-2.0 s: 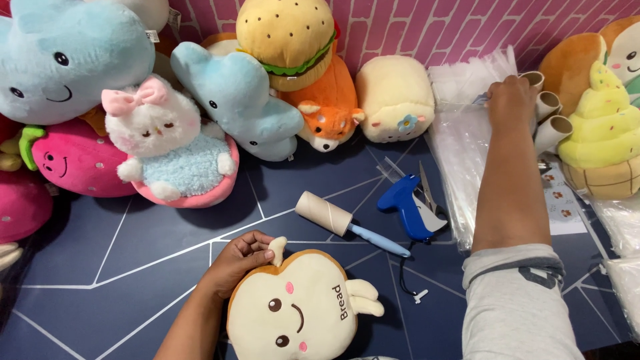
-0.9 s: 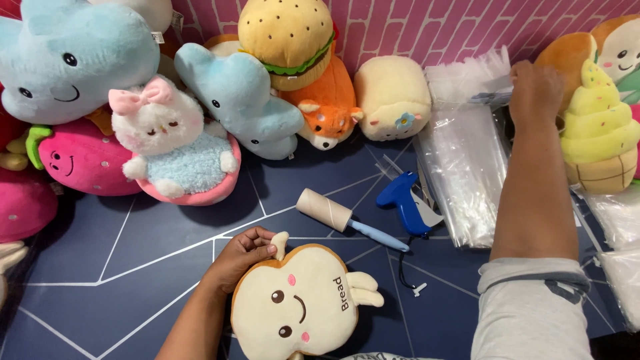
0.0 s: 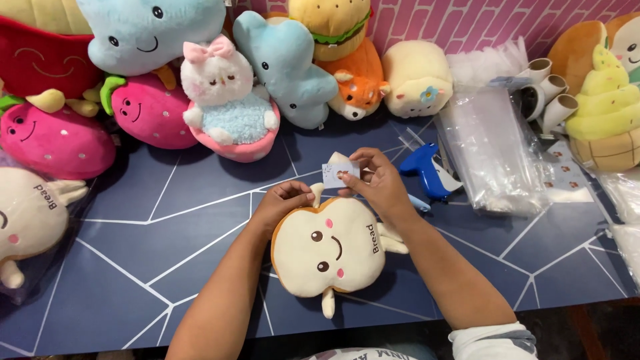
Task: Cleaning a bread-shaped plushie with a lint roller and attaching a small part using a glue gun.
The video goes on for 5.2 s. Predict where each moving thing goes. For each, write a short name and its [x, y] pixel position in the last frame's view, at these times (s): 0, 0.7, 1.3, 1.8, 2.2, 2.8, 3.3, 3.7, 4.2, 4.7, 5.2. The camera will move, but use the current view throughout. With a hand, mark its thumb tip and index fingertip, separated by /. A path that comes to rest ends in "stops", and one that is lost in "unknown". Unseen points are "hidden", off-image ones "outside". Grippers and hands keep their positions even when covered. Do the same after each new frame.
bread-slice plushie with smiling face: [328, 246] [326, 249] [326, 254] [325, 255] [322, 252] [323, 252] [322, 257] [322, 255] [326, 254] [325, 253] [320, 257]
small paper tag with bear picture: [340, 174] [326, 190] [326, 193] [323, 195] [325, 193] [325, 193] [324, 197] [324, 196] [321, 200] [318, 198] [326, 191]
blue tagging gun: [428, 170] [428, 170] [428, 170] [428, 170] [428, 170] [428, 170] [420, 166] [444, 144] [346, 193] [340, 190] [331, 229]
right hand: [342, 177]/[351, 161] [331, 193]/[335, 187] [325, 197]/[323, 191] [321, 202]/[318, 194] [322, 199]/[323, 189] [318, 197]/[317, 183] [412, 182]/[430, 163] [432, 155]/[441, 130] [345, 216]/[344, 209] [348, 213]/[346, 206] [343, 239]/[336, 210]

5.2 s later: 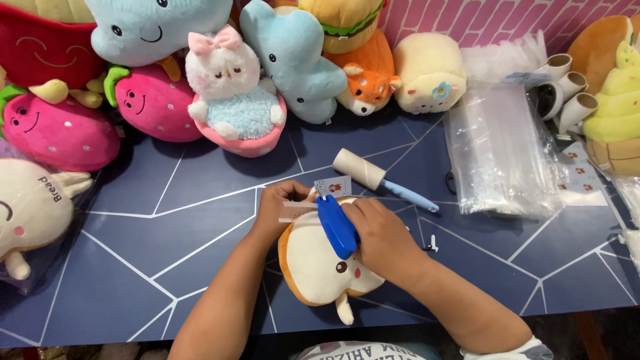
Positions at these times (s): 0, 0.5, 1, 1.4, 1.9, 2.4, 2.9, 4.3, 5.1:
bread-slice plushie with smiling face: [325, 254] [332, 242] [342, 244] [340, 243] [345, 243] [343, 240] [343, 239] [335, 236] [325, 234]
small paper tag with bear picture: [333, 187] [349, 204] [366, 219] [364, 218] [365, 217] [360, 201] [360, 203] [350, 195] [329, 187]
blue tagging gun: [337, 226] [355, 248] [368, 262] [365, 262] [364, 259] [360, 247] [360, 245] [355, 237] [368, 240]
left hand: [320, 199]/[315, 196] [324, 209]/[322, 205] [343, 232]/[336, 228] [342, 231]/[332, 232] [340, 227]/[335, 230] [334, 217]/[333, 208] [334, 216]/[335, 208] [330, 206]/[326, 199] [307, 190]/[306, 184]
right hand: [348, 237]/[342, 207] [361, 231]/[359, 221] [373, 240]/[372, 235] [365, 242]/[370, 237] [361, 238]/[367, 229] [363, 231]/[363, 215] [358, 228]/[362, 211] [355, 231]/[353, 207] [358, 243]/[352, 207]

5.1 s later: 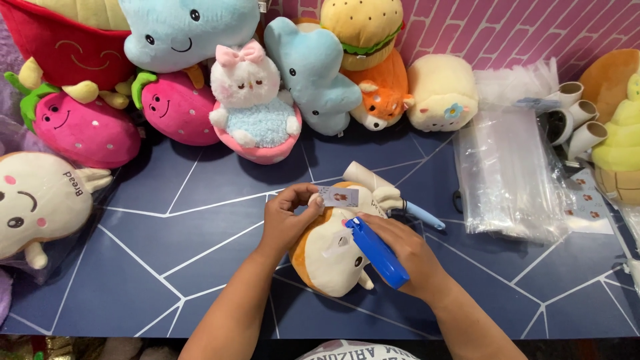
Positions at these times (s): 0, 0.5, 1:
bread-slice plushie with smiling face: [333, 243] [336, 234] [335, 229]
small paper tag with bear picture: [339, 197] [323, 183] [316, 174]
blue tagging gun: [377, 252] [438, 178] [434, 172]
left hand: [318, 199]/[317, 193] [310, 190]/[308, 178] [308, 185]/[308, 176]
right hand: [365, 254]/[361, 219] [432, 199]/[449, 177] [431, 188]/[443, 153]

